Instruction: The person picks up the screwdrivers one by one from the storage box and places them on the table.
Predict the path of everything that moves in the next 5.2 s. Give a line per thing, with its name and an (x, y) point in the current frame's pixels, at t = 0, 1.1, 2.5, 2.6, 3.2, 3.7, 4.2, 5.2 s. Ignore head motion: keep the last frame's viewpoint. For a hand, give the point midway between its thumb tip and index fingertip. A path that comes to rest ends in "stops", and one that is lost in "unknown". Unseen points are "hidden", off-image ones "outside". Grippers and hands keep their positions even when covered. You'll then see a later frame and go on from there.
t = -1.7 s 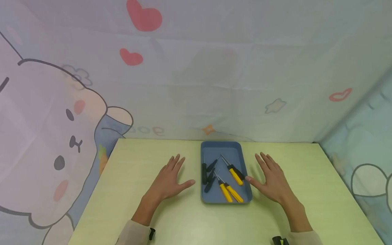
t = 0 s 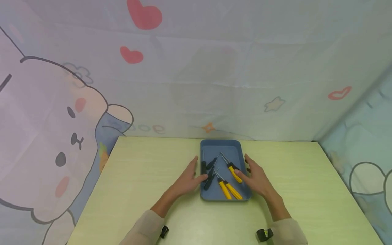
blue storage tray: (224, 170) (223, 169) (209, 172) (209, 172) (207, 172) stops
black-handled screwdriver: (234, 167) (234, 167) (220, 169) stops
yellow-handled screwdriver: (232, 170) (232, 170) (219, 173) (219, 173) (216, 173) stops
left hand: (200, 162) (200, 166) (187, 168) (187, 168) (186, 169) (186, 167) (186, 157) (182, 151)
right hand: (237, 160) (235, 162) (223, 164) stops

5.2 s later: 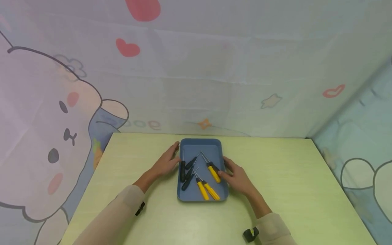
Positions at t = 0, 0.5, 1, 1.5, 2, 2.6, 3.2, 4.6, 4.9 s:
right hand: (217, 162) (218, 161) (219, 156) (216, 157) (213, 162) (213, 164) (212, 168) stops

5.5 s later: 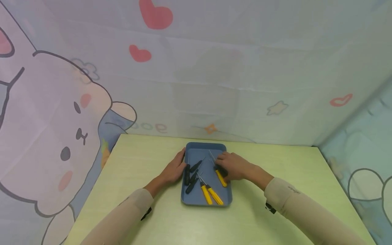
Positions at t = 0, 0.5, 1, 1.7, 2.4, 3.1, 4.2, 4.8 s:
black-handled screwdriver: (219, 167) (220, 165) (223, 164) (229, 164) (233, 166) (234, 169) (233, 172) (233, 172)
right hand: (217, 169) (217, 168) (219, 167) (226, 166) (230, 168) (231, 171) (230, 175) (230, 175)

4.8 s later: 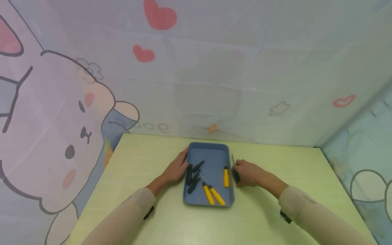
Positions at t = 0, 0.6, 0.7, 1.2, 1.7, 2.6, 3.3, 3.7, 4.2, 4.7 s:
right hand: (232, 175) (232, 174) (232, 174) (232, 174) (233, 170) (222, 168) (222, 171) (222, 172) (222, 174) (222, 176)

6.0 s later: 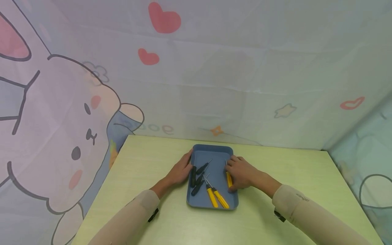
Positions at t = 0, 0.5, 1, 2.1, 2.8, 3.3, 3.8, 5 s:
yellow-handled screwdriver: (228, 175) (230, 174) (230, 173) (236, 172) (239, 172) (241, 172) (243, 172) (247, 174)
right hand: (224, 178) (225, 176) (225, 175) (231, 173) (233, 172) (236, 173) (237, 172) (242, 174)

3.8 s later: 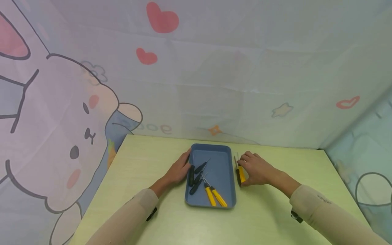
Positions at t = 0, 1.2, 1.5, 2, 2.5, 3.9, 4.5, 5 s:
right hand: (235, 171) (239, 173) (240, 174) (239, 175) (239, 175) (232, 172) (227, 175) (223, 179)

